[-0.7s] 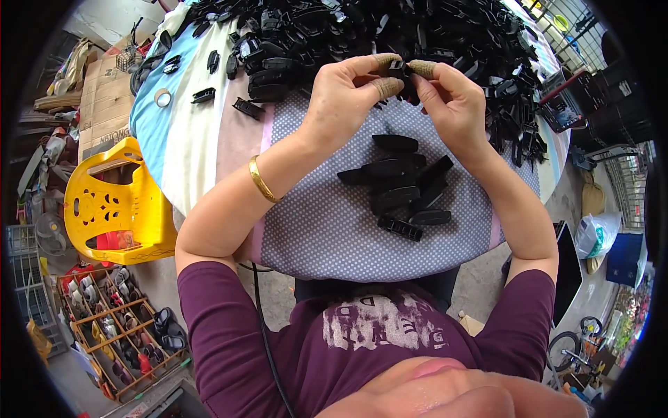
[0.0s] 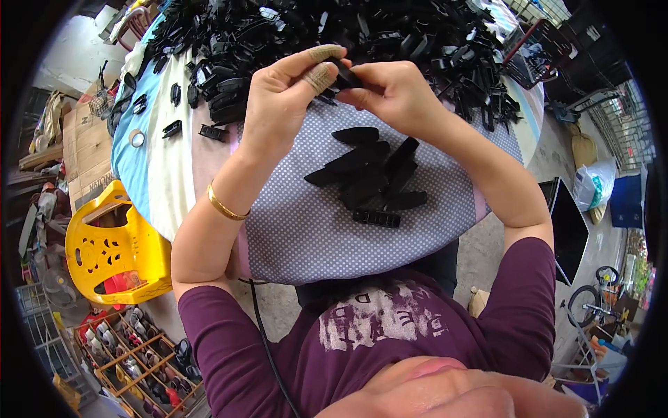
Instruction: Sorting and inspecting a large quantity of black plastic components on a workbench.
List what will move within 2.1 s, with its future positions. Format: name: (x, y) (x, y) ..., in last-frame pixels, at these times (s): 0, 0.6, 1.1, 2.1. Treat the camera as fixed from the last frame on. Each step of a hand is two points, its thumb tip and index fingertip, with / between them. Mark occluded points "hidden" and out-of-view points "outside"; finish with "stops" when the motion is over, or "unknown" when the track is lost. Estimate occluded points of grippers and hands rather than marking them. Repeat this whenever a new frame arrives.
black plastic hair clip: (345, 76) (360, 148) (357, 147) (350, 144)
bunch of black plastic clip parts: (483, 96) (483, 96) (483, 96) (479, 76)
left hand: (334, 71)/(338, 48) (377, 152)/(376, 135) (456, 123)/(475, 119) (462, 70)/(458, 58)
right hand: (343, 102)/(340, 83) (511, 99)/(511, 76) (499, 60)/(494, 43) (471, 105)/(475, 84)

